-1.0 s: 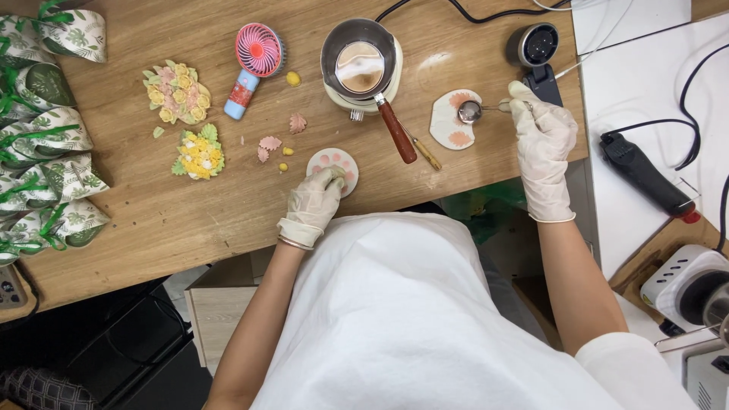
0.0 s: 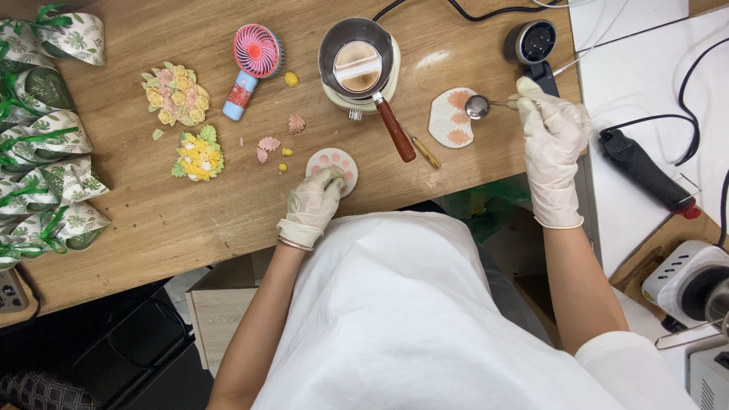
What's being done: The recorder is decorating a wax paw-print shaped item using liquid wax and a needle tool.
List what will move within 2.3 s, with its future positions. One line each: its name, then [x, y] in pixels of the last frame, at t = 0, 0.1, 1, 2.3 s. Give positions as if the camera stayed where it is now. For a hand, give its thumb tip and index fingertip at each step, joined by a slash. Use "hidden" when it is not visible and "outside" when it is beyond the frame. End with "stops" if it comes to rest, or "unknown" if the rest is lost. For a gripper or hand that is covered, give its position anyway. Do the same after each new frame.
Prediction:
small metal ladle spoon: [491, 105] [491, 92] [362, 69] [362, 69]
left hand: [338, 181]/[342, 178] [337, 181]/[341, 179] [294, 188]/[297, 183] [304, 168]/[297, 171]
right hand: [521, 101]/[522, 86] [539, 87]/[536, 72] [427, 63]/[438, 48] [514, 98]/[536, 70]

